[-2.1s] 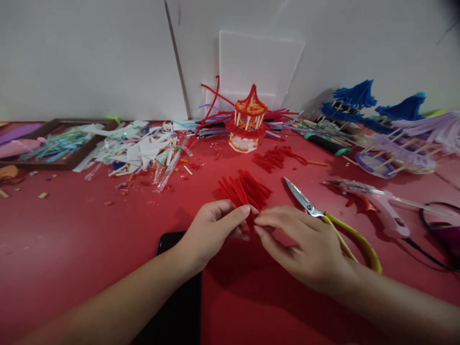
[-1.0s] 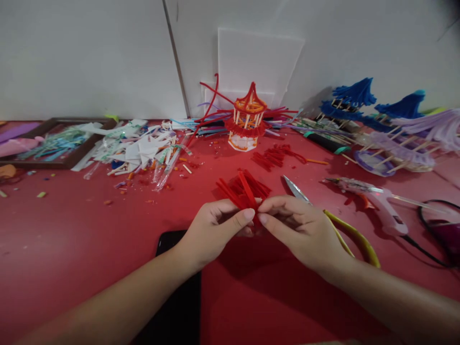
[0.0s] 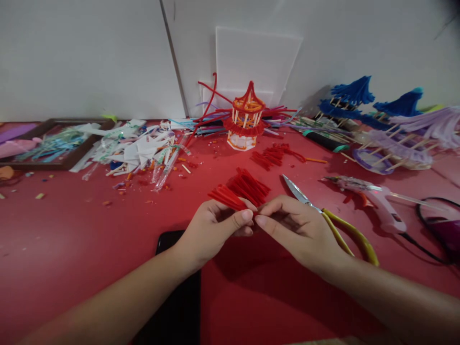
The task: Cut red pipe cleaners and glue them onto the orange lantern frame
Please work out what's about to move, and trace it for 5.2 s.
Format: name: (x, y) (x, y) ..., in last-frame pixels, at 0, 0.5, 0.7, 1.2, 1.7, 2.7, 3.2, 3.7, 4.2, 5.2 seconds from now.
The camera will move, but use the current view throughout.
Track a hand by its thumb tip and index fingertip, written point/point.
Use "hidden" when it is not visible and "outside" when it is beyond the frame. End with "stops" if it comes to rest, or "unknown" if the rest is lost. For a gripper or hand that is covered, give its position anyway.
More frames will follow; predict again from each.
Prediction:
bunch of short red pipe cleaners: (234, 202) (238, 207) (235, 206) (237, 202) (238, 203) (237, 193) (238, 200) (241, 205) (249, 213) (248, 207)
left hand: (257, 214)/(254, 213) (261, 216)/(259, 222) (260, 216)/(265, 219) (255, 210)/(253, 216) (259, 216)/(258, 219) (248, 204)/(248, 209) (254, 211)/(253, 216) (261, 221)/(259, 222) (271, 235)/(261, 246) (266, 228)/(258, 240)
right hand: (256, 218)/(260, 222) (258, 210)/(257, 219) (255, 219)/(258, 222) (257, 228)/(254, 224) (259, 238)/(251, 234) (265, 209)/(268, 213) (261, 221)/(248, 212) (259, 230)/(252, 221) (262, 248)/(262, 226) (266, 212)/(268, 214)

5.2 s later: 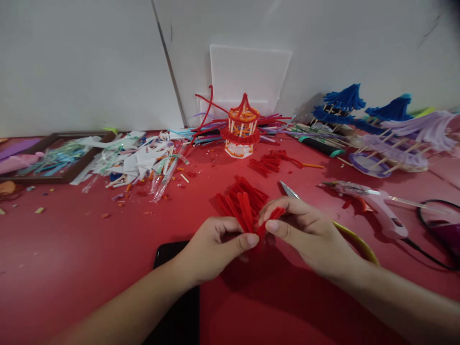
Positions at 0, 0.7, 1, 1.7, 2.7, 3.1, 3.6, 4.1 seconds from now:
bunch of short red pipe cleaners: (246, 218) (227, 205) (227, 205) (230, 205) (248, 218) (249, 220) (259, 227) (267, 236)
short red pipe cleaner piece: hidden hidden hidden (278, 211) (254, 215) hidden hidden hidden
left hand: (264, 239)/(257, 251) (245, 211)/(245, 221) (244, 210)/(245, 221) (250, 216)/(250, 223) (266, 238)/(260, 253) (262, 237)/(261, 256) (263, 242)/(269, 261) (276, 255)/(270, 273)
right hand: (264, 223)/(266, 224) (259, 244)/(268, 249) (265, 239)/(263, 237) (273, 213)/(280, 224) (255, 229)/(260, 239) (251, 230)/(259, 234) (255, 233)/(254, 238) (264, 241)/(260, 252)

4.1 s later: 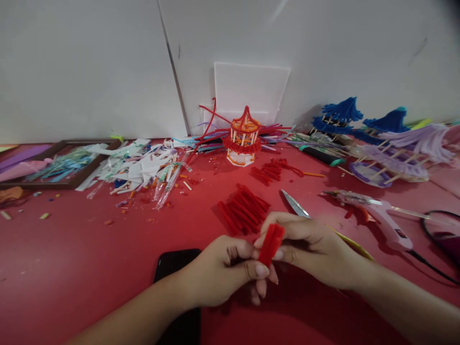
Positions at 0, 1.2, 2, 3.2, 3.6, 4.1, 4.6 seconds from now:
bunch of short red pipe cleaners: (270, 245) (254, 226) (249, 219) (229, 206) (244, 215) (255, 220) (268, 229)
left hand: (280, 266)/(274, 284) (253, 241)/(255, 269) (248, 228)/(248, 247) (237, 212)/(241, 220) (253, 223)/(253, 236) (260, 233)/(258, 252) (261, 239)/(262, 261)
right hand: (267, 251)/(264, 262) (267, 243)/(258, 251) (263, 242)/(254, 249) (264, 230)/(261, 233) (281, 218)/(266, 222) (264, 221)/(266, 211) (263, 227)/(259, 236)

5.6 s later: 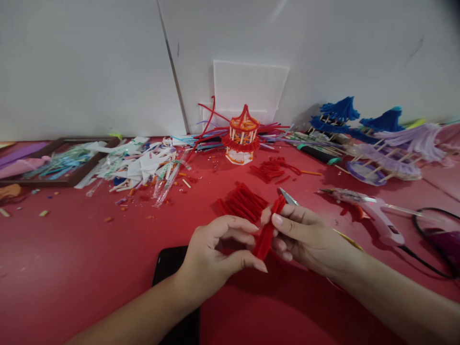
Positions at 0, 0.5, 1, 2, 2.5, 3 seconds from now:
bunch of short red pipe cleaners: (268, 231) (268, 228) (266, 232) (246, 224) (226, 205) (162, 185)
scissors with yellow and red handles: (316, 224) (316, 224) (316, 224) (316, 224) (312, 223) (213, 205)
left hand: (265, 267)/(256, 235) (263, 253)/(258, 226) (259, 236)/(254, 262) (245, 227)/(246, 246) (222, 211)/(228, 228) (169, 184)/(180, 187)
right hand: (270, 217)/(263, 220) (261, 226)/(260, 237) (256, 236)/(255, 241) (292, 225)/(291, 217) (342, 249)/(330, 241) (206, 221)/(236, 224)

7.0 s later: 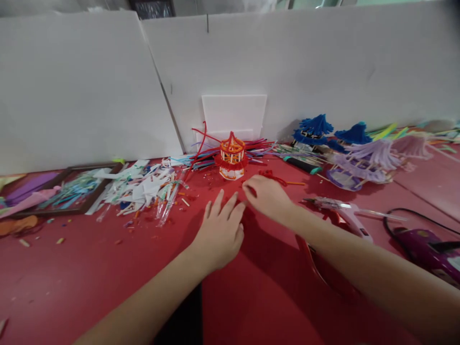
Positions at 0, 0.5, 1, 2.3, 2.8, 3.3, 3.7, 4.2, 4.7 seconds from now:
short red pipe cleaner piece: (251, 223) (247, 206) stops
orange and red lantern frame: (232, 159) (232, 159) (231, 156) hidden (214, 154) (218, 157) (192, 165) (160, 203) (155, 198)
pink hot glue gun: (345, 212) (345, 212) (342, 210) (359, 192) hidden hidden hidden hidden (362, 203)
bunch of long red pipe cleaners: (251, 147) (251, 147) (251, 147) hidden (229, 144) (228, 135) (215, 113) (234, 145) (234, 145)
left hand: (237, 225)/(244, 204) (253, 238)/(254, 219) (238, 170)/(206, 151) unknown
right hand: (246, 187)/(244, 189) (259, 172)/(266, 162) (352, 229)/(360, 232) (358, 208)/(364, 213) unknown

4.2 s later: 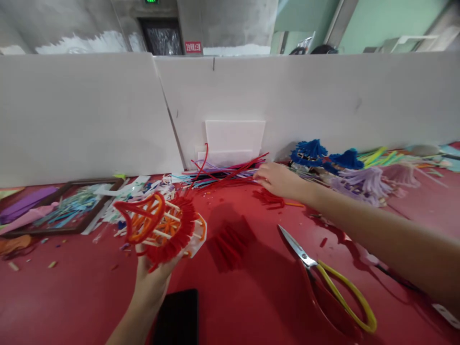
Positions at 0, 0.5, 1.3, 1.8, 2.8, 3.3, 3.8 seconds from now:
orange and red lantern frame: (164, 226) (159, 222) (152, 220) (128, 220) (134, 221) (165, 207) (229, 190)
left hand: (183, 246)/(161, 227) (185, 244)/(154, 220) (175, 237)/(147, 218) (159, 231)/(136, 220) (156, 233)/(137, 224) (180, 223)/(148, 213) (238, 204)/(210, 185)
right hand: (258, 179)/(254, 181) (305, 222)/(305, 222) (298, 193)/(299, 197) (267, 203)/(269, 208) (234, 197)/(240, 204) (249, 195)/(258, 211) (258, 224)/(264, 235)

